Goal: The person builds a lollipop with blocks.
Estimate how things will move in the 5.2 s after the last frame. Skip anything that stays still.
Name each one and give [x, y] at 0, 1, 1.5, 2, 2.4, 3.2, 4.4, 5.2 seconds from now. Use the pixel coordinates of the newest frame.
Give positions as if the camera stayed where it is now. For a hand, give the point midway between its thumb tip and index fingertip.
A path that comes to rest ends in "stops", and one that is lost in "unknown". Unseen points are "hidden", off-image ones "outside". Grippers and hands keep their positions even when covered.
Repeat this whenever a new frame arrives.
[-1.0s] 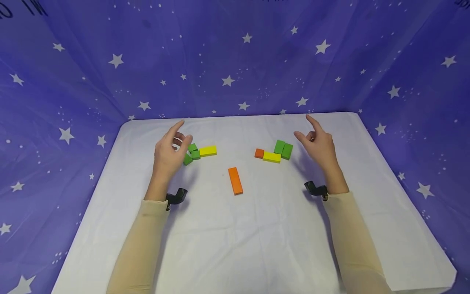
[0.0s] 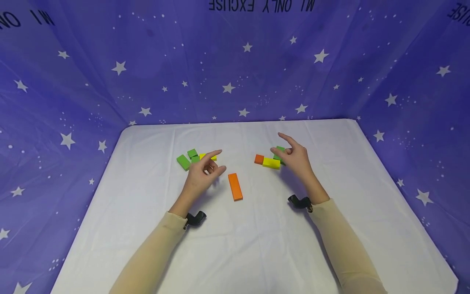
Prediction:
long orange block: [235, 187] [236, 187] [237, 187] [240, 187] [241, 188] [245, 190] stops
small orange cube: [259, 159] [259, 159] [259, 159] [259, 160] [256, 160] [247, 165] [245, 172] [245, 172]
left hand: [222, 160] [233, 184] [236, 186] [239, 187] [240, 189] [244, 191] [245, 188] [245, 184]
right hand: [274, 141] [262, 156] [262, 161] [262, 161] [259, 160] [250, 165] [247, 172] [247, 172]

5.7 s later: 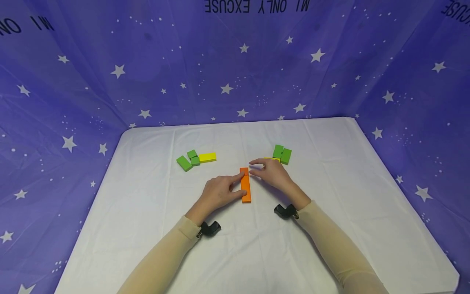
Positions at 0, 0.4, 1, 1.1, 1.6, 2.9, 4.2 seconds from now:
yellow rectangular block: [272, 159] [272, 159] [271, 162] [271, 162] [271, 162] [258, 154] [245, 166]
right hand: [249, 168] [263, 159] [277, 163] [278, 164] [277, 164] [264, 155] [251, 166]

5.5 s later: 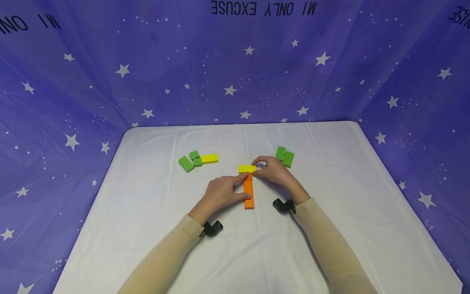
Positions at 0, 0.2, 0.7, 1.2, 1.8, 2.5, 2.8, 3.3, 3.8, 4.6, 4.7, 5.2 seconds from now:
small green cube: [280, 156] [280, 156] [280, 156] [280, 156] [280, 156] [280, 156] [279, 157] [279, 157] [278, 158] [275, 155] [273, 154] [266, 153]
right hand: [252, 170] [252, 170] [252, 171] [251, 172] [266, 159] [283, 156] [282, 157] [283, 157] [281, 158] [277, 156] [276, 155] [268, 154]

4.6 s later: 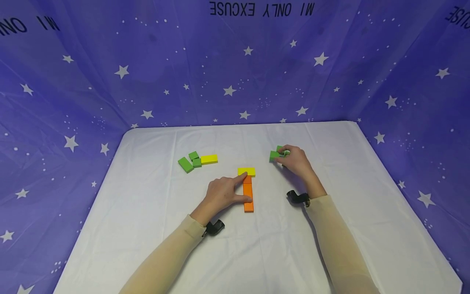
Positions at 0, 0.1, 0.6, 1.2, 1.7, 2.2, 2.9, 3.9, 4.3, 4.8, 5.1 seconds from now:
small green cube: [274, 155] [273, 154] [266, 153] [257, 158] [251, 163] stops
right hand: [276, 156] [275, 155] [267, 154] [259, 158] [253, 163] [252, 164] [253, 162] [252, 162] [255, 158] [269, 150] [277, 147]

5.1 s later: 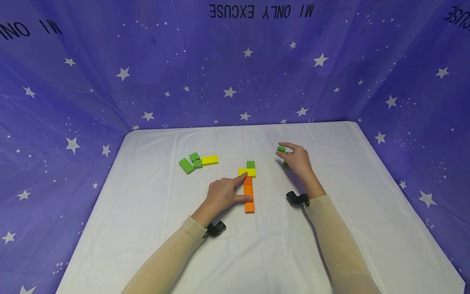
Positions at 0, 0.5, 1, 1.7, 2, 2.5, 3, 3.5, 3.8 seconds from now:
small green cube: [281, 149] [281, 151] [281, 150] [279, 151] [278, 150] [273, 148] [262, 149] [254, 152] [252, 155]
right hand: [277, 148] [282, 149] [284, 150] [283, 151] [282, 149] [276, 148] [265, 148] [257, 152] [254, 154]

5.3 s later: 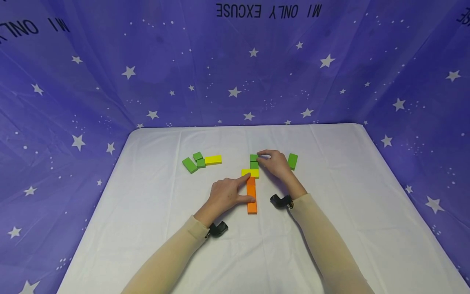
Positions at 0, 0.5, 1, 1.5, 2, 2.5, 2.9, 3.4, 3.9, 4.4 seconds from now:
green rectangular block: [292, 162] [292, 162] [292, 162] [292, 162] [292, 162] [292, 162] [291, 161] [290, 162] [279, 162] [271, 165]
right hand: [257, 157] [256, 157] [258, 151] [270, 149] [287, 150] [294, 158] [294, 162] [292, 162] [280, 162] [272, 164]

